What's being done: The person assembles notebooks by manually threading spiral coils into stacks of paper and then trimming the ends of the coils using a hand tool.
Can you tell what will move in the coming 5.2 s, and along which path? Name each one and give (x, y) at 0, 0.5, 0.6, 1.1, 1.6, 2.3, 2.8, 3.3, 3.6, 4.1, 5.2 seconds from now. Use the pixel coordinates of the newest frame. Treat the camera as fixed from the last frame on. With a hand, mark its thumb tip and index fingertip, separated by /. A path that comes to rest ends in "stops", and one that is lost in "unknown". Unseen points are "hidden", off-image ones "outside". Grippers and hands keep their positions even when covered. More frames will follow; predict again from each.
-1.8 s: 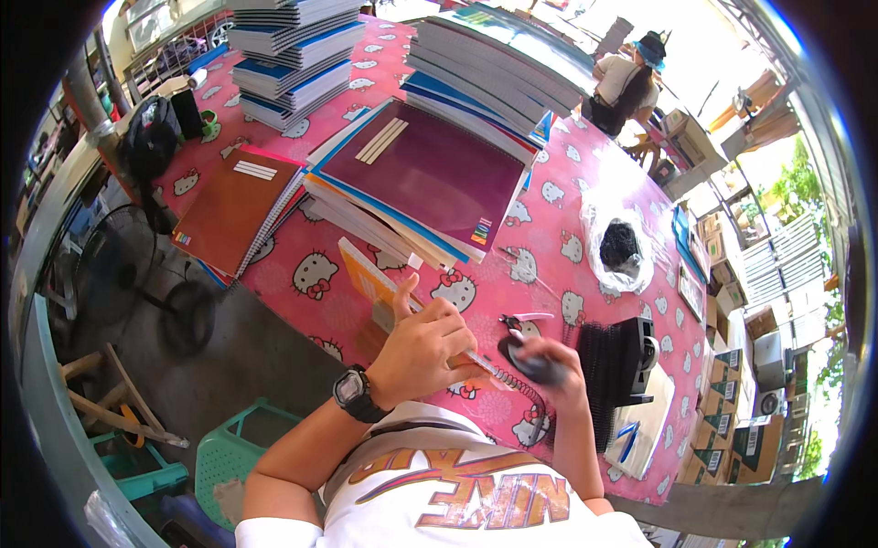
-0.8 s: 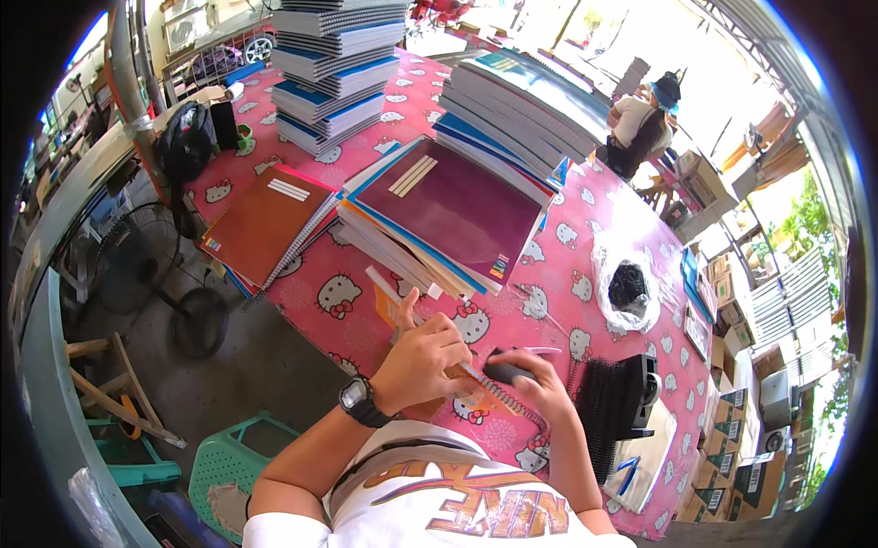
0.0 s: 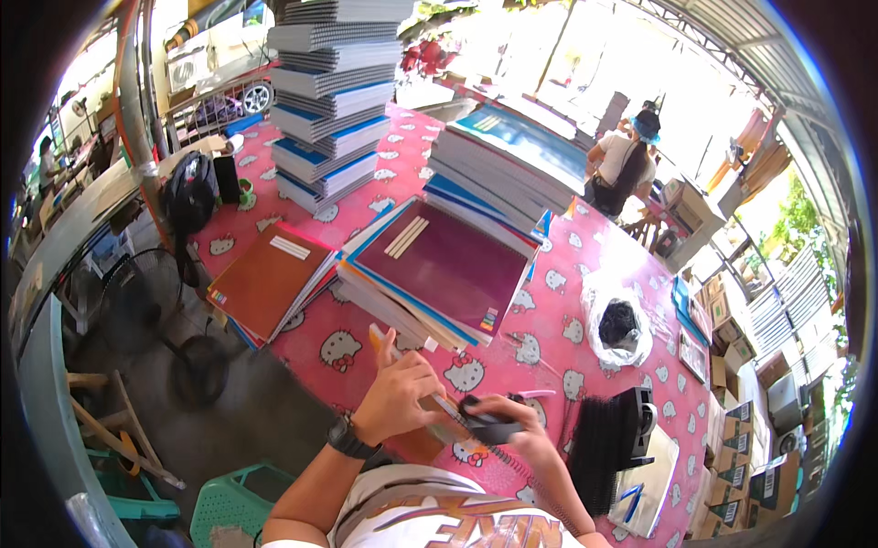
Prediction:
orange notebook: (431, 400) (428, 398) (431, 399) (446, 417) (439, 415) (437, 414) (449, 420) (464, 433) (462, 438) (499, 448) (383, 319)
black curved rubber pad: (491, 422) (473, 403) (485, 392) (481, 421) (477, 410) (467, 395) (473, 383) (486, 399) (465, 402) (494, 380) (494, 380)
black spiral coil: (501, 453) (492, 451) (480, 437) (477, 433) (484, 457) (463, 439) (471, 432) (468, 438) (471, 452) (517, 440) (348, 385)
left hand: (448, 416)/(442, 398) (454, 418)/(455, 367) (453, 417)/(454, 362) (414, 391)/(406, 348) (435, 422)/(436, 407) (409, 380)/(410, 351) (413, 380)/(412, 349) (419, 388)/(420, 361) (425, 395)/(429, 368) (467, 403)/(470, 381) (268, 307)/(268, 302)
right hand: (490, 424)/(477, 405) (477, 406)/(467, 386) (483, 402)/(469, 383) (497, 423)/(467, 413) (486, 430)/(475, 402) (477, 410)/(469, 387) (476, 407)/(461, 381) (490, 426)/(467, 392) (482, 432)/(463, 388) (506, 424)/(517, 382) (602, 379)/(632, 337)

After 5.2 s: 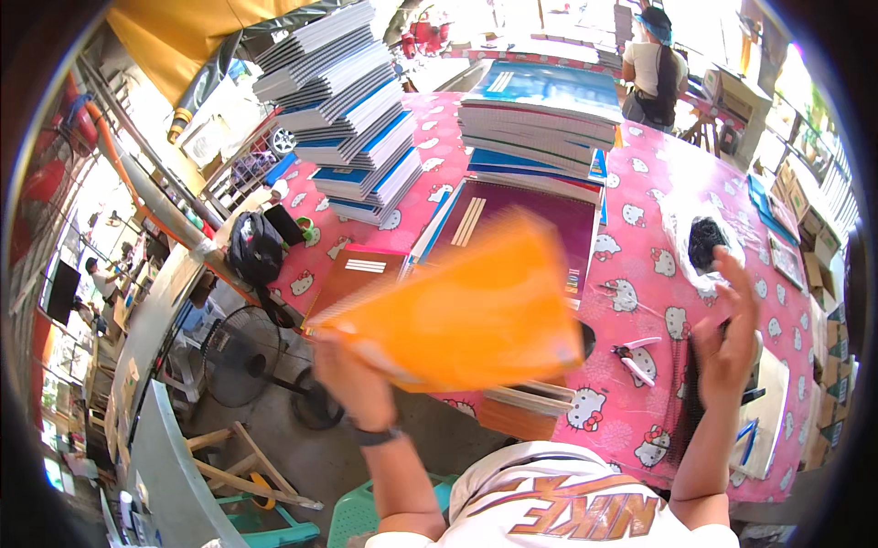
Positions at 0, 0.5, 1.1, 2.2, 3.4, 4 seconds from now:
orange notebook: (466, 308) (347, 292) (355, 299) stops
purple notebook: (528, 212) (528, 212) (542, 270) (528, 397) (509, 372) (507, 362)
black spiral coil: (446, 384) (381, 298) (389, 303) hidden hidden hidden
black spiral coil: hidden hidden hidden hidden (682, 399) (627, 425)
left hand: (349, 335)/(350, 329) (386, 331)/(358, 308) (443, 313)/(421, 290) (461, 370)/(451, 362) (593, 425)/(579, 373) (592, 413)/(594, 386)
right hand: (690, 326)/(712, 270) (556, 407)/(554, 377) (600, 316)/(599, 308) (590, 415)/(587, 394) (676, 356)/(676, 338) (604, 417)/(600, 394)

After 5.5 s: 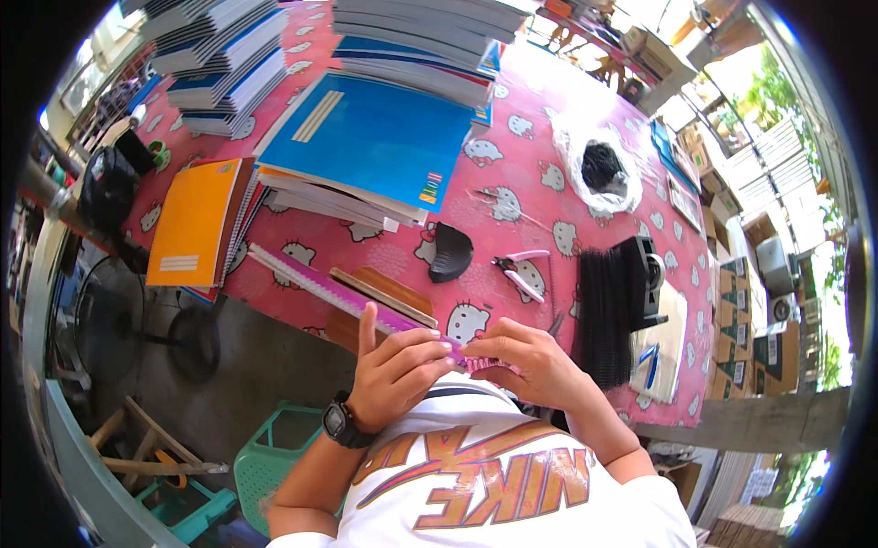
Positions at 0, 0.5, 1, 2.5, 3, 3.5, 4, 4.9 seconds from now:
purple notebook: (357, 307) (360, 287) (353, 296) (355, 281) (346, 285) (346, 283) (329, 276) (363, 297)
black curved rubber pad: (449, 252) (449, 252) (449, 252) (490, 324) (485, 330) (466, 307) (467, 292) (421, 273)
black spiral coil: (549, 336) (513, 367) (583, 357) (511, 375) (501, 368) (492, 355) (489, 354) (479, 348)
left hand: (445, 364)/(449, 363) (453, 351)/(458, 349) (453, 366)/(462, 355) (465, 356)/(464, 343) (443, 347)/(428, 331) (429, 339)/(415, 322) (415, 328)/(397, 306) (395, 317)/(370, 264)
right hand: (480, 374)/(469, 350) (482, 367)/(479, 354) (484, 366)/(471, 337) (540, 324)/(470, 316) (515, 365)/(475, 326) (492, 347)/(462, 310) (475, 331)/(457, 287) (428, 301)/(418, 268)

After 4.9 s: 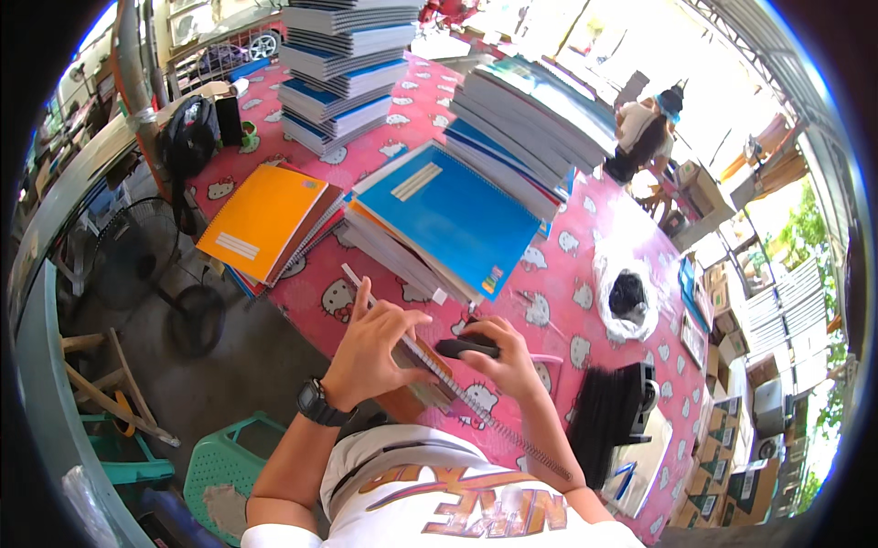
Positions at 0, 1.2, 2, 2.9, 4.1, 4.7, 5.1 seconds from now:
purple notebook: (412, 349) (404, 348) (414, 355) (401, 354) (479, 417) (448, 363) (172, 273)
black curved rubber pad: (466, 347) (433, 328) (407, 319) (439, 336) (516, 357) stops
black spiral coil: (491, 421) (456, 386) (447, 381) (432, 371) (482, 377) (451, 351) (202, 279)
left hand: (430, 375)/(429, 325) (369, 309)/(357, 261) (365, 307)/(359, 273) (356, 308)/(357, 287) (446, 368)/(446, 361) (388, 326)/(384, 326) (163, 142)/(172, 147)
right hand: (466, 370)/(459, 342) (434, 338)/(425, 318) (414, 317)/(398, 296) (444, 346)/(435, 319) (455, 376)/(477, 361) (473, 382)/(499, 341) (424, 390)/(422, 359)

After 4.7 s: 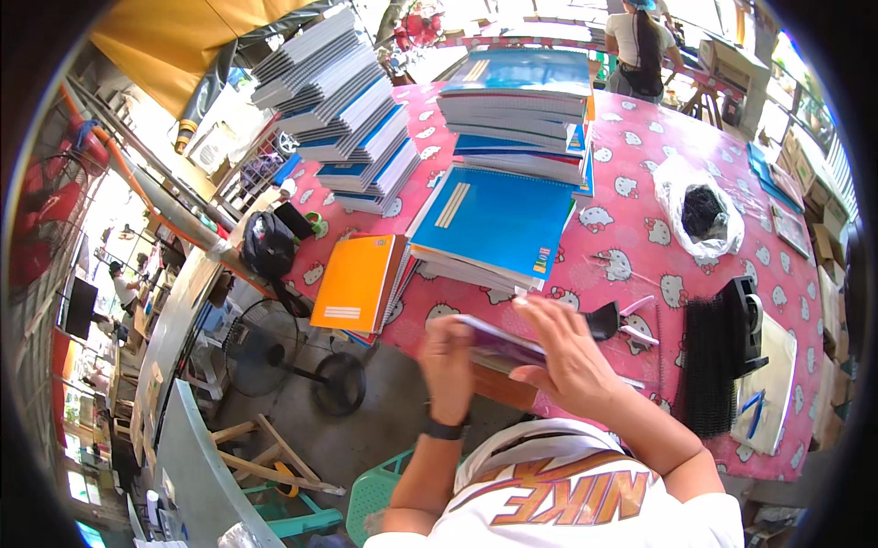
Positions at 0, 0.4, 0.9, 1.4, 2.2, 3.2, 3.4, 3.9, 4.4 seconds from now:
orange notebook: (354, 282) (354, 282) (334, 282) (335, 299) (419, 337) (427, 363) (369, 270) (347, 239) (331, 317)
purple notebook: (505, 345) (285, 348) (376, 287) (370, 331) (406, 341) (420, 365) (387, 339) (366, 280) (366, 277)
stack of spiral notebooks with brown top cover: (394, 285) (394, 285) (361, 345) (371, 336) (441, 335) (456, 352) (441, 309) (372, 287) (371, 284)
black spiral coil: (505, 334) (311, 347) (423, 299) (424, 339) (403, 256) (413, 285) (411, 292) (407, 305) (398, 302)
left hand: (452, 332)/(452, 333) (241, 274)/(250, 272) (349, 265)/(335, 254) (342, 333)/(355, 335) (411, 312)/(438, 293) (402, 337)/(431, 314) (377, 311)/(397, 291) (356, 255)/(359, 254) (339, 251)/(348, 250)
right hand: (526, 355)/(533, 313) (526, 375)/(513, 348) (412, 309)/(432, 292) (386, 338)/(424, 328) (404, 382)/(472, 394) (415, 394)/(452, 387) (400, 357)/(435, 349) (387, 283)/(421, 281) (374, 279)/(410, 269)

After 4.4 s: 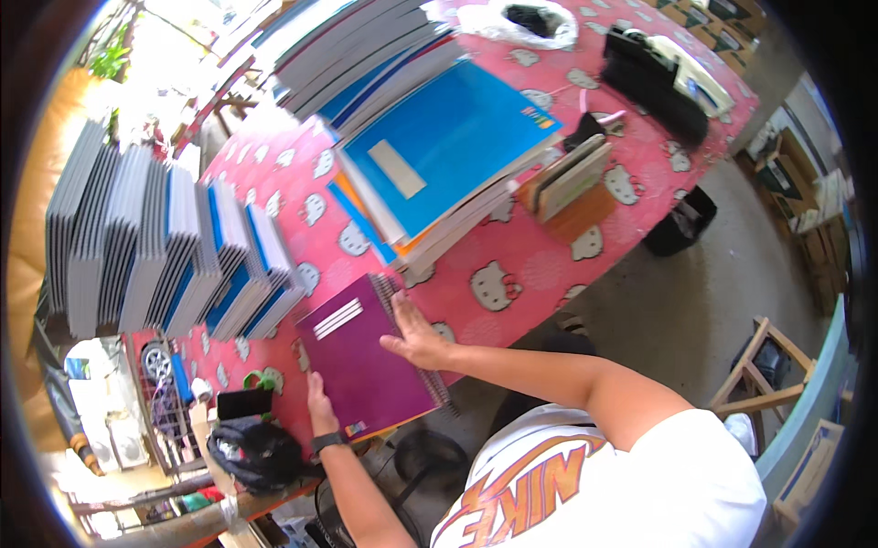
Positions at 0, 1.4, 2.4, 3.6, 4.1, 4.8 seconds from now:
stack of spiral notebooks with brown top cover: (373, 362) (411, 344) stops
pink-handled cutting pliers: (598, 115) (616, 147) (453, 383) (454, 386) (451, 381) (458, 364)
left hand: (311, 379)/(314, 369) (450, 402)/(440, 427) (448, 410)/(444, 423) stops
right hand: (384, 346)/(395, 298) (642, 126)/(598, 141) (463, 377)/(454, 362) (462, 382)/(452, 371) (463, 376)/(456, 364) (467, 370)/(461, 352)

